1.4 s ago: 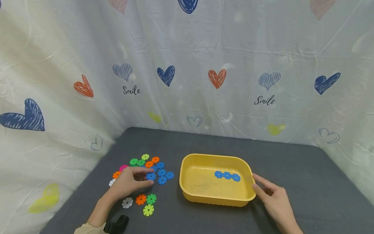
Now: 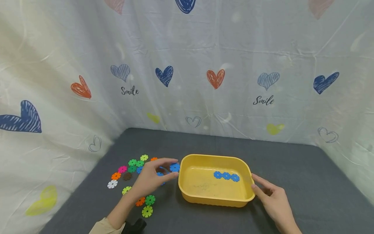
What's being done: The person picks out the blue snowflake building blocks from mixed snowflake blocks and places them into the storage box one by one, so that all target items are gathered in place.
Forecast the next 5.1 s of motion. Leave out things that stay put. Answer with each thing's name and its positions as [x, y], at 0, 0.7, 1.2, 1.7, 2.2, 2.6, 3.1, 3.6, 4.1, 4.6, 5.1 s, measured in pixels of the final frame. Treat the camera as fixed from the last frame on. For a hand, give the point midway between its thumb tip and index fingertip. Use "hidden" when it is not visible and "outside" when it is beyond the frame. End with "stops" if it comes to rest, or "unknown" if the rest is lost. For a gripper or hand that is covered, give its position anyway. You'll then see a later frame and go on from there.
blue snowflake block: [175, 168] [196, 172] [203, 171] [208, 173] stops
left hand: [176, 168] [197, 173] [205, 173] [210, 175] [213, 176] [212, 176] [211, 175] stops

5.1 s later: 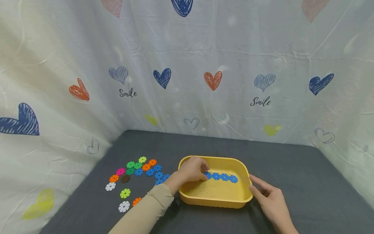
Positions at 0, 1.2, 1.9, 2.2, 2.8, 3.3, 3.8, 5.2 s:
left hand: [207, 175] [200, 166] [155, 171] [156, 178] [157, 183] [159, 184] [160, 184] [161, 190]

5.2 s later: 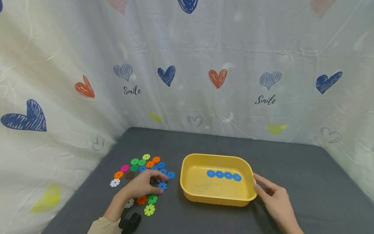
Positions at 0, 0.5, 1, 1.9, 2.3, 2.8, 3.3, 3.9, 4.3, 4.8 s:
blue snowflake block: [162, 186] [162, 185] [161, 186] [161, 186] [160, 186] [160, 185] [163, 180] [162, 171] [163, 169] [166, 169]
left hand: [164, 187] [165, 187] [164, 188] [162, 188] [162, 188] [162, 188] [164, 182] [164, 171] [165, 170] [168, 170]

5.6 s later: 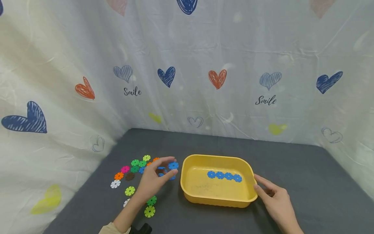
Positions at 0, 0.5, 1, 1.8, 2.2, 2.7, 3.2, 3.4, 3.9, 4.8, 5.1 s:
blue snowflake block: [173, 166] [190, 164] [200, 168] [204, 173] stops
left hand: [174, 166] [192, 163] [202, 169] [206, 174] [205, 176] [204, 175] [204, 174] [204, 175] [205, 173] [206, 174] [207, 170]

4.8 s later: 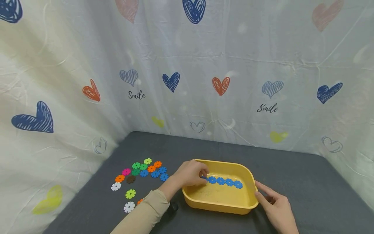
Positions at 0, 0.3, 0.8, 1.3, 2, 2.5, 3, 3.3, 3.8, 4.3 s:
left hand: [207, 179] [208, 175] [192, 161] [171, 167] [146, 168] [146, 171] [144, 173] [145, 174] [146, 176] [145, 177]

